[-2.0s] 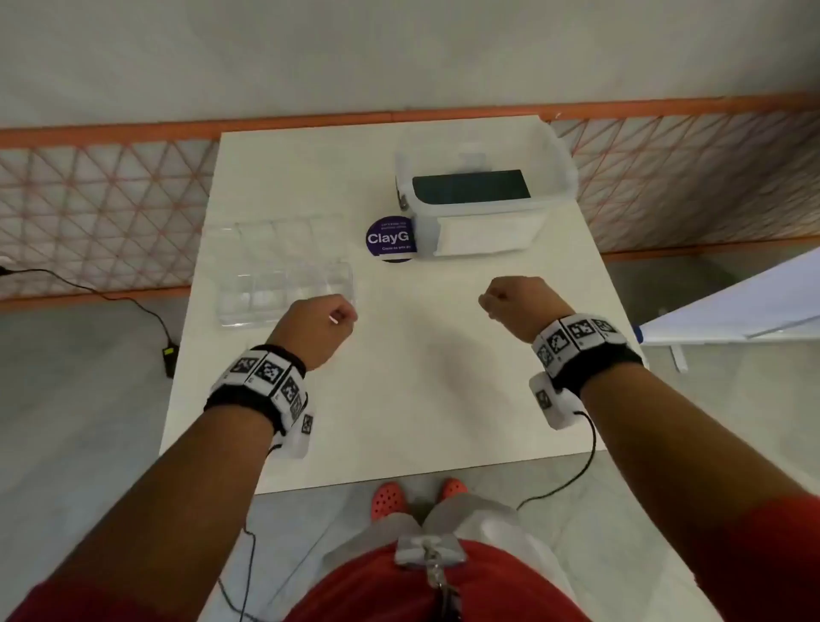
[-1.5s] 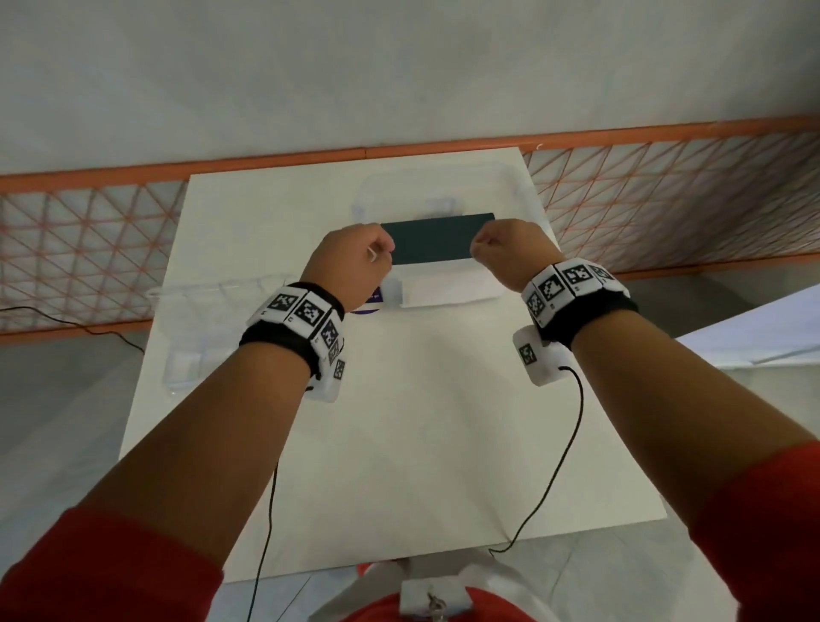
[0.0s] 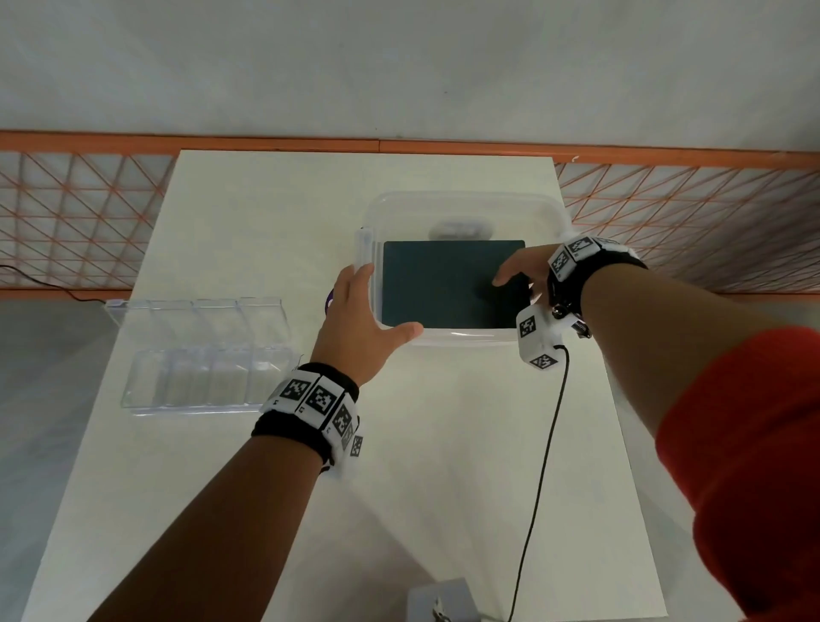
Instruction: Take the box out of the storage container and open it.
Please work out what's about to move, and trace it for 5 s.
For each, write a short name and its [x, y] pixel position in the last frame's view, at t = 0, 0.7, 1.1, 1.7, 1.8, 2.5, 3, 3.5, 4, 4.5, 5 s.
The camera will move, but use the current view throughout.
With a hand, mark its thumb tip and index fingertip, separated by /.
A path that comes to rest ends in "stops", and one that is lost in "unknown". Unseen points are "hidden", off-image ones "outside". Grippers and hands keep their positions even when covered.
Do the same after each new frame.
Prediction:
dark green cardboard box: [454, 283] [455, 277] [454, 270] [458, 250] [469, 243] [367, 322] [395, 436] [451, 433] [455, 441] [455, 428] [459, 412]
left hand: [417, 320]/[365, 262] [417, 320]/[363, 263] [416, 316]/[361, 263] [419, 311]/[365, 259] [420, 309]/[364, 258] [254, 391]/[242, 343] [325, 492]/[307, 442] [401, 492]/[372, 439] [390, 508]/[366, 428] [371, 417]/[355, 374] [387, 389]/[379, 338]
right hand: [492, 287]/[513, 285] [495, 275]/[510, 270] [477, 252]/[524, 239] [470, 233]/[497, 199] [494, 221]/[515, 190] [443, 328]/[463, 263] [447, 443]/[459, 402] [508, 440]/[509, 412] [520, 421]/[527, 436] [540, 403]/[524, 393] [538, 452]/[512, 405]

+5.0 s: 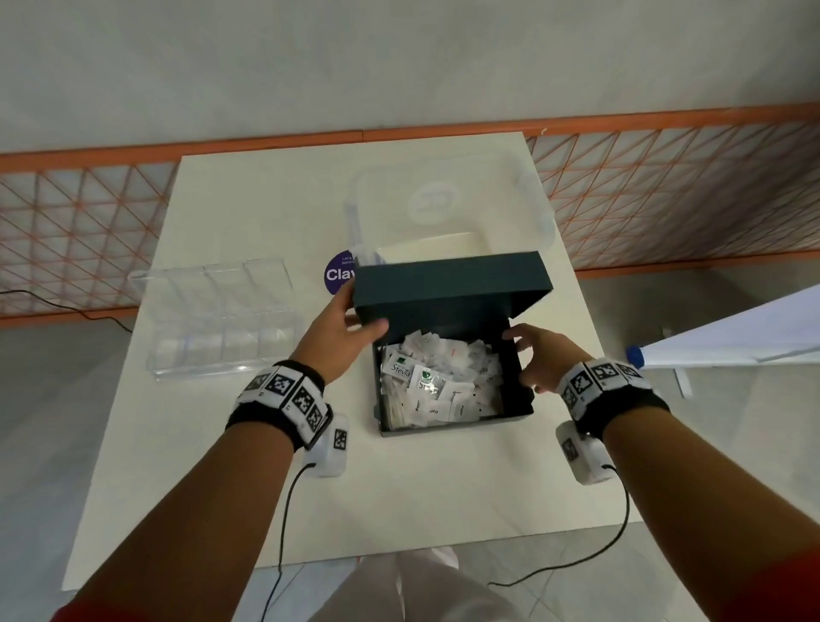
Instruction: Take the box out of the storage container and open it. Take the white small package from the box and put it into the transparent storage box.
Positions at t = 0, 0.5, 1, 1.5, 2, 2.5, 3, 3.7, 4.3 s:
dark green cardboard box: [452, 346] [450, 344] [449, 334] [446, 327] [451, 374] stops
large translucent storage container: [450, 215] [450, 215] [444, 195] [439, 200] stops
left hand: [383, 318]/[372, 275] [372, 330]/[370, 254] [354, 240]/[360, 228] [359, 283]/[367, 276] [366, 328]/[372, 320] [383, 368]/[383, 373] [393, 400]/[366, 370] [415, 456]/[383, 378] [414, 458]/[383, 378]
right hand: [528, 377]/[501, 340] [547, 253]/[535, 228] [524, 237]/[516, 229] [524, 273]/[524, 258] [515, 306]/[525, 296] [511, 349]/[516, 341] [471, 429]/[448, 407] [473, 441]/[475, 407] [466, 443]/[472, 426]

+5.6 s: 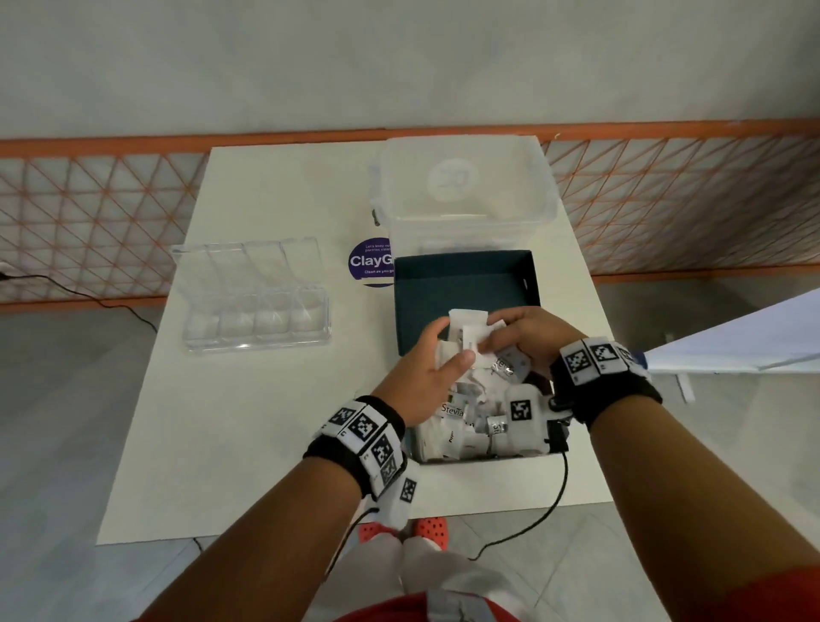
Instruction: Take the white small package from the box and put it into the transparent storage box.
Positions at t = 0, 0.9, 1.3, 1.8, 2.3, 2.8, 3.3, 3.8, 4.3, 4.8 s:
bunch of small white packets: [479, 346] [331, 338] [308, 330] [304, 337] [289, 333] [289, 333] [299, 336] [303, 335] [311, 331] [315, 333]
white packet with dark print: hidden [286, 340] [236, 313] [214, 318] [220, 327] [217, 327] stops
white packet with red print: hidden hidden hidden hidden hidden [270, 330] [245, 318] [259, 311] [275, 314] [289, 316]
left hand: [470, 350]/[452, 315] [260, 332]/[267, 328] [222, 305]/[213, 287] [193, 305]/[199, 294] [196, 316]/[211, 314] [227, 298]/[232, 299] [231, 316]/[236, 305] [241, 321]/[249, 314] [275, 317]/[280, 318] [291, 320]/[291, 312]
right hand: [477, 356]/[473, 339] [326, 330]/[319, 313] [303, 328]/[293, 308] [300, 333]/[288, 314] [283, 329]/[273, 311] [277, 329]/[273, 314] [280, 332]/[279, 315] [290, 334]/[286, 317] [297, 328]/[293, 312] [300, 326]/[298, 311]

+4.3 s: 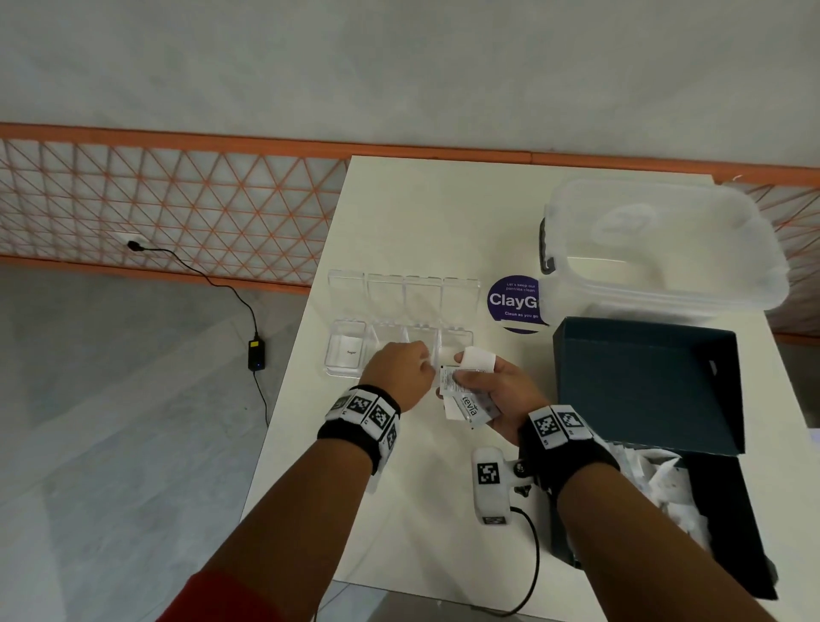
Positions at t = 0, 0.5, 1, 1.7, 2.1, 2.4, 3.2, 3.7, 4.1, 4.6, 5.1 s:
bunch of small white packets: [469, 387] [469, 388] [469, 390] [482, 386] [488, 380] [490, 384] [496, 391] [508, 368] [508, 373] [503, 370] [510, 374]
left hand: [423, 359]/[423, 358] [436, 363]/[431, 350] [417, 346]/[415, 343] [420, 362]/[420, 374] [476, 366]/[471, 345] [454, 370]/[454, 353] [442, 352]/[449, 329] [448, 352]/[451, 353] [454, 351]/[456, 365] [471, 356]/[470, 351] [451, 379]/[445, 381]
right hand: [454, 381]/[450, 361] [455, 378]/[451, 358] [454, 382]/[450, 363] [482, 383]/[470, 360] [473, 372]/[474, 355] [472, 385]/[473, 359] [480, 399]/[468, 369] [494, 373]/[486, 350] [493, 377]/[487, 356] [481, 368]/[484, 358] [489, 370]/[492, 360]

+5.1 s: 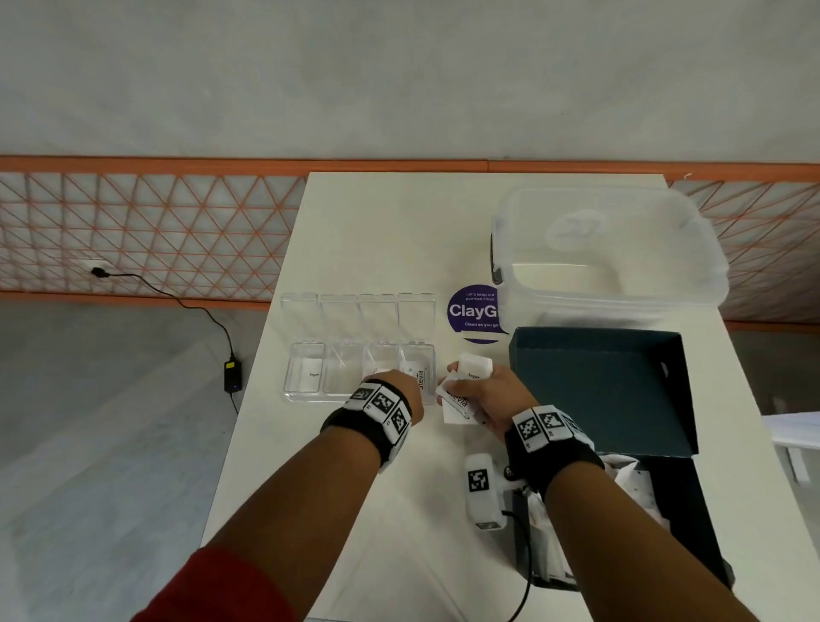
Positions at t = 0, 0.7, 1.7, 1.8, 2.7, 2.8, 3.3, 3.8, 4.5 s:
bunch of small white packets: [465, 389] [453, 371] [468, 356] [467, 354] [458, 358] [452, 359] [430, 377] [443, 380] [433, 380]
white Stevia packet: [459, 405] [421, 361] [427, 372] [428, 372] [408, 379] stops
white packet with red print: hidden hidden [464, 351] [463, 350] [429, 358] [421, 358] [392, 370] [382, 375] hidden
left hand: [409, 396]/[406, 398] [424, 370]/[416, 360] [411, 371]/[415, 366] [411, 369]/[418, 362] [438, 363]/[424, 359] [426, 369]/[415, 355] [385, 366]/[382, 352] [365, 359]/[382, 358] [381, 348]/[391, 350]
right hand: [444, 386]/[446, 376] [425, 370]/[423, 369] [442, 364]/[450, 360] [442, 364]/[450, 360] [438, 357]/[443, 364] [430, 359]/[432, 363] [405, 380]/[407, 376] [424, 373]/[422, 379] [434, 371]/[420, 378]

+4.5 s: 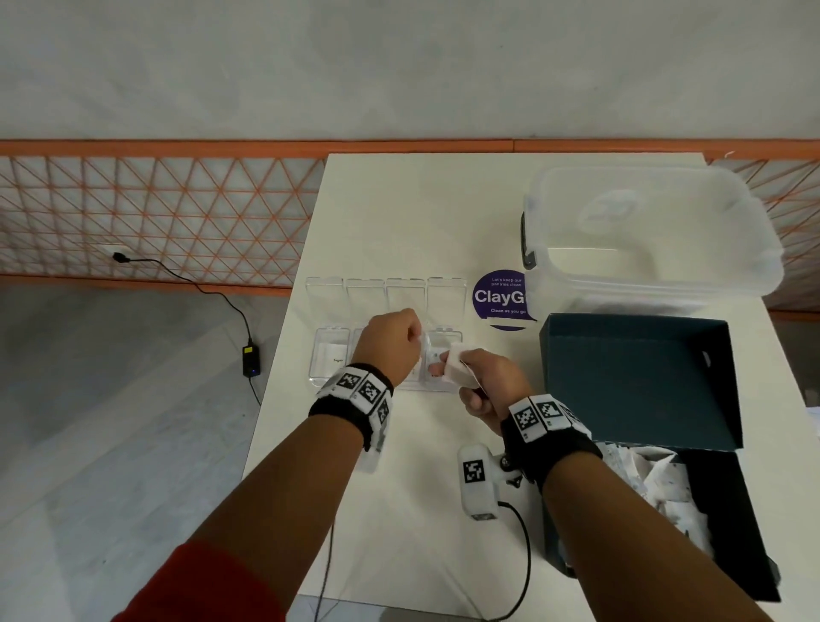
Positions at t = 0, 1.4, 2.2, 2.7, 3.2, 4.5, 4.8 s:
bunch of small white packets: [461, 367] [428, 389] hidden hidden hidden hidden hidden
small white packet: [456, 363] [343, 357] [332, 357] stops
small white packet: hidden hidden [407, 383] [366, 348] [375, 366] [401, 379] [401, 379]
left hand: [408, 334]/[418, 335] [325, 340]/[337, 337] [419, 354]/[409, 347] [359, 332]/[364, 328] [362, 348]/[380, 348] [586, 489]/[588, 486] [577, 479]/[584, 486]
right hand: [462, 357]/[448, 365] [414, 360]/[415, 376] [417, 378]/[410, 362] [429, 385]/[434, 372] [441, 380]/[444, 369] [635, 499]/[653, 497] [608, 478]/[631, 484]

